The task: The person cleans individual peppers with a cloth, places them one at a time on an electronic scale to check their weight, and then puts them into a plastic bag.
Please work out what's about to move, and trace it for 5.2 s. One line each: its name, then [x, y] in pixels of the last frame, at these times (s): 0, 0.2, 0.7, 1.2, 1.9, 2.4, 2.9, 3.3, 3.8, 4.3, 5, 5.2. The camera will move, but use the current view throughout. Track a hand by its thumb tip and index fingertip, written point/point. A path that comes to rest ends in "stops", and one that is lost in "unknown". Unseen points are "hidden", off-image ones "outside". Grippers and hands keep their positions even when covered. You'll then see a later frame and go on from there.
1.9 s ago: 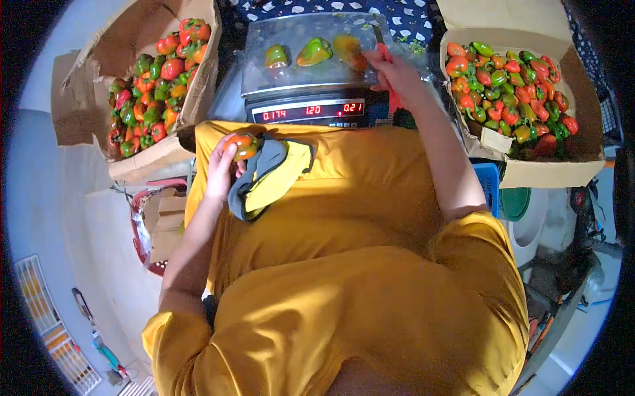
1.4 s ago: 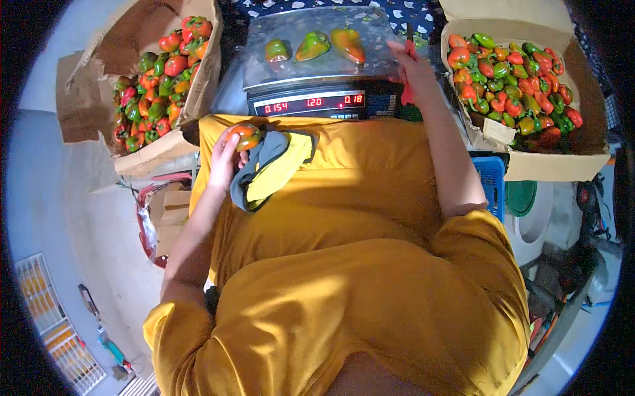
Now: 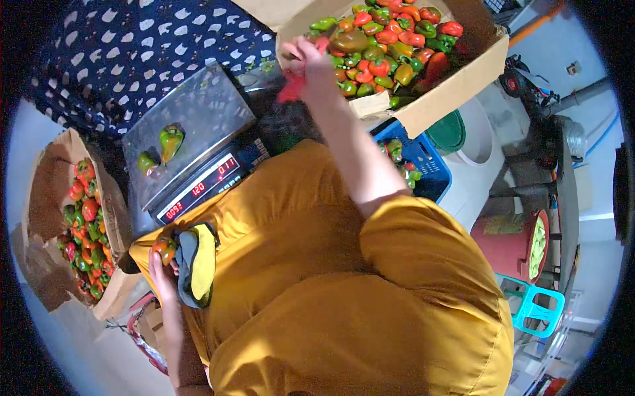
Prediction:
red-handled knife: [300, 77] hidden hidden hidden [218, 96] [257, 97] [205, 103] [221, 117] [173, 218] [179, 213] [178, 245] [177, 245]
yellow and gray cloth: [196, 264] [196, 264] [196, 264] [196, 264] [196, 264] [196, 264] [196, 264] [197, 262] [181, 273] [167, 273] [168, 279] [168, 279]
large orange-red pepper: [436, 68] [436, 68] hidden hidden [196, 114] [200, 117] [194, 119] [186, 120] [146, 224] [154, 218] [165, 261] [168, 263]
long orange-green pepper: [349, 41] [331, 32] stops
left hand: [153, 253]/[161, 244] [154, 253]/[162, 244] [155, 253]/[164, 244] [159, 249]/[164, 237] [159, 248]/[164, 238] [158, 249]/[164, 239] [149, 248]/[141, 238] [171, 257]/[150, 243] [134, 246]/[120, 230] [143, 259]/[131, 246] [188, 259]/[161, 249] [189, 260]/[161, 252]
right hand: [304, 37]/[293, 42] [385, 23]/[392, 28] [436, 55]/[454, 64] [438, 46]/[439, 51] [200, 110]/[215, 101] [236, 83]/[240, 89] [190, 129]/[207, 105] [194, 130]/[198, 126] [162, 241]/[146, 213] [164, 247]/[159, 219] [178, 263]/[188, 242] [177, 265]/[189, 243]

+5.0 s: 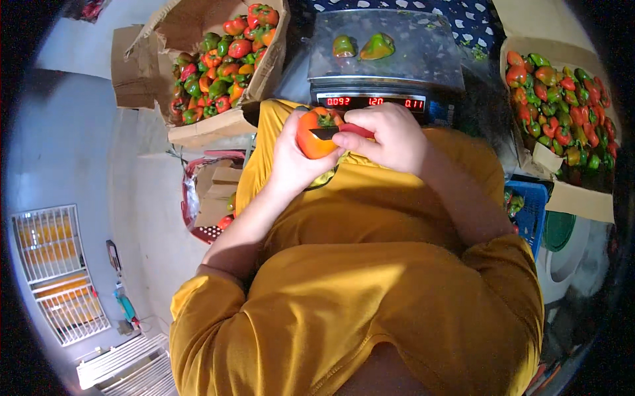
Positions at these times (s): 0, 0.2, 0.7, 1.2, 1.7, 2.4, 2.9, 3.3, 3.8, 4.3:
red-handled knife: [345, 131] [345, 130] [427, 45] [416, 50] [422, 57] [422, 57] [436, 26] [360, 120] [451, 30] [421, 51]
large orange-red pepper: [319, 134] [321, 138] [320, 142] [332, 173] [339, 184] [349, 146] [343, 127] [320, 136] [325, 143] [334, 178]
left hand: [343, 148]/[323, 121] [344, 151]/[323, 124] [330, 163]/[314, 131] [286, 85]/[283, 82] [289, 100]/[291, 94] [354, 166]/[343, 133] [350, 144]/[350, 118] [302, 135]/[334, 122] [326, 157]/[340, 134] [294, 91]/[287, 84]
right hand: [339, 144]/[358, 135] [338, 145]/[359, 137] [420, 52]/[432, 37] [404, 53]/[413, 33] [352, 172]/[343, 160] [427, 40]/[439, 39] [424, 46]/[425, 43] [355, 136]/[377, 128] [445, 38]/[446, 47] [422, 65]/[425, 45]

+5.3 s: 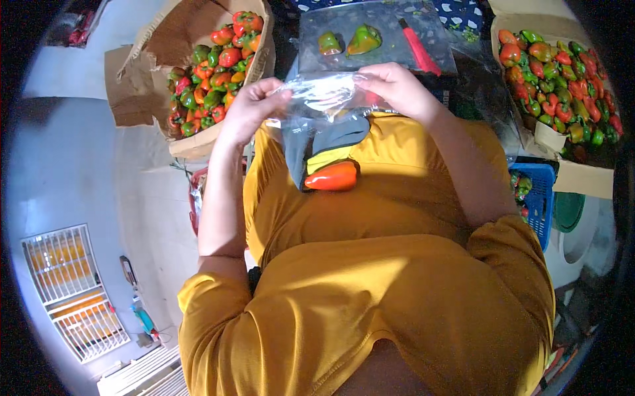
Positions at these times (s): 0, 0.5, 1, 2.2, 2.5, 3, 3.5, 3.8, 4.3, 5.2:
clear plastic bag: [322, 99] [355, 57] [341, 80] [340, 73] [367, 107] [344, 65] [356, 105] [357, 110] [340, 73] [315, 90]
small clear plastic scrap: hidden [214, 76] [206, 99] stops
left hand: [290, 96]/[290, 97] [181, 97]/[182, 102] [271, 59]/[256, 46] [315, 74]/[309, 83] [366, 64]/[360, 64] [301, 75]/[288, 71] [349, 111]/[350, 107] [343, 102]/[339, 117] [325, 97]/[313, 107] [297, 100]/[293, 101]
right hand: [355, 88]/[347, 86] [394, 45]/[385, 53] [362, 69]/[360, 69] [364, 63]/[357, 68] [366, 65]/[352, 72] [377, 58]/[374, 62] [357, 78]/[351, 75] [356, 80]/[349, 79] [347, 89]/[358, 80] [324, 105]/[331, 103]

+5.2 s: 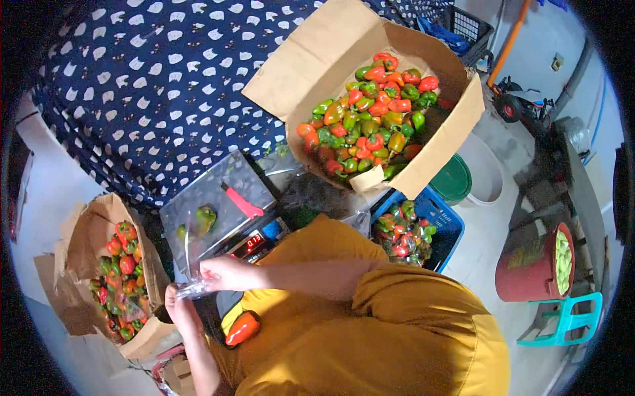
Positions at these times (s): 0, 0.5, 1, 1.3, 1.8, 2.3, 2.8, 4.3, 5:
large orange-red pepper: [242, 328] [242, 328] [242, 328] [242, 328] [247, 326] [205, 271] [226, 284] hidden hidden
tapered green pepper: [204, 220] [204, 220] [204, 220] [204, 220] [204, 220] [204, 220] [204, 220] hidden [252, 259]
clear plastic bag: [192, 277] [206, 279] [204, 274] [200, 261] [204, 264] [221, 279] [218, 295] [254, 250] [240, 256]
left hand: [185, 289]/[183, 291] [185, 277]/[189, 275] [186, 274]/[184, 270] [195, 277]/[191, 260] [249, 338]/[241, 314] [216, 279]/[200, 261] [219, 288]/[216, 282] [219, 263]/[210, 253] [229, 257]/[221, 243]
right hand: [202, 285]/[206, 281] [210, 274]/[209, 269] [218, 262]/[212, 252] [226, 253]/[212, 257] [233, 254]/[209, 250] [227, 274]/[206, 262] [224, 279]/[200, 271] [216, 274]/[201, 258] [211, 287]/[203, 279]

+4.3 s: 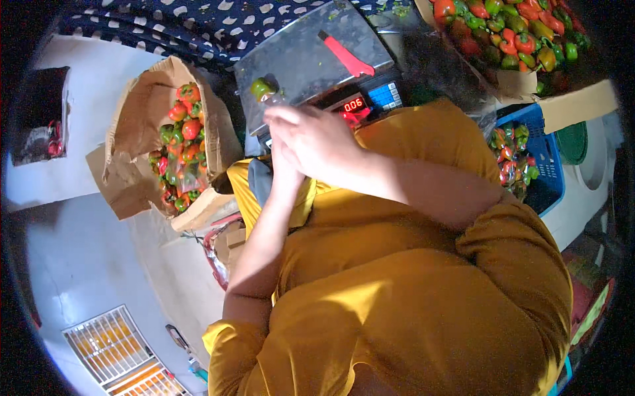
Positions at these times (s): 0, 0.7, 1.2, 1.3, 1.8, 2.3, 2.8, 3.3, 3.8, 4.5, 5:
large orange-red pepper: hidden hidden hidden [327, 131] [330, 129] [327, 131] [336, 135] [290, 189] [326, 165] [296, 126] [296, 151]
small green pepper: [263, 89] [263, 89] [263, 89] [263, 89] [232, 67] hidden hidden hidden [300, 161] [302, 95] [282, 109]
tapered green pepper: hidden [344, 131] [352, 121] [354, 119] [357, 111] [357, 116] [352, 114] [324, 177] [353, 143] [341, 127] [316, 128]
clear plastic bag: [349, 119] [329, 124] [352, 103] [310, 95] [309, 83] [321, 106] [319, 104] [322, 130] [306, 110] [301, 108] [290, 107]
left hand: [299, 129]/[288, 115] [313, 123]/[305, 104] [325, 122]/[324, 110] [288, 100]/[293, 93] [237, 74]/[234, 64] [319, 93]/[312, 87] [328, 124]/[300, 85] [335, 66]/[338, 58] [311, 114]/[318, 102] [247, 117]/[261, 109] [287, 157]/[290, 131]
right hand: [290, 145]/[273, 122] [280, 161]/[272, 149] [294, 118]/[278, 107] [318, 71]/[298, 58] [327, 52]/[310, 33] [325, 73]/[288, 46] [312, 76]/[287, 56] [288, 162]/[284, 160] [308, 132]/[305, 138] [308, 83]/[300, 97] [303, 102]/[300, 102]

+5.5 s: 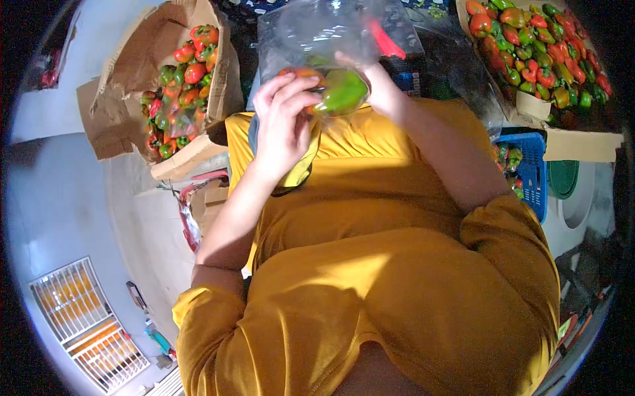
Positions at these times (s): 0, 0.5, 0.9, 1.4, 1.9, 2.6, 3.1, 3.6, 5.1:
large orange-red pepper: [303, 83] [290, 99] [313, 118] [341, 142] [299, 184] [292, 92] [310, 118] [306, 69] [370, 180]
small green pepper: [317, 62] [313, 80] [307, 99] [299, 128] [289, 164] [312, 69] [307, 74] [330, 52] hidden
tapered green pepper: [342, 91] [342, 112] [379, 103] [360, 131] [338, 165] [334, 114] [332, 94] [342, 90] [342, 181]
clear plastic bag: [325, 61] [348, 73] [280, 118] [352, 109] [334, 110] [337, 79] [329, 84] [343, 62] [337, 178]
left hand: [298, 112]/[300, 89] [300, 99]/[299, 85] [342, 124]/[331, 92] [339, 91]/[335, 84] [358, 41]/[366, 36] [316, 118]/[307, 95] [289, 104]/[273, 82] [290, 115]/[298, 93] [299, 172]/[296, 165]
right hand: [339, 52]/[328, 58] [333, 72]/[326, 60] [287, 115]/[282, 114] [327, 144]/[313, 126] [284, 152]/[268, 147] [329, 52]/[325, 65] [326, 64]/[325, 78] [344, 43]/[325, 50] [306, 166]/[321, 181]

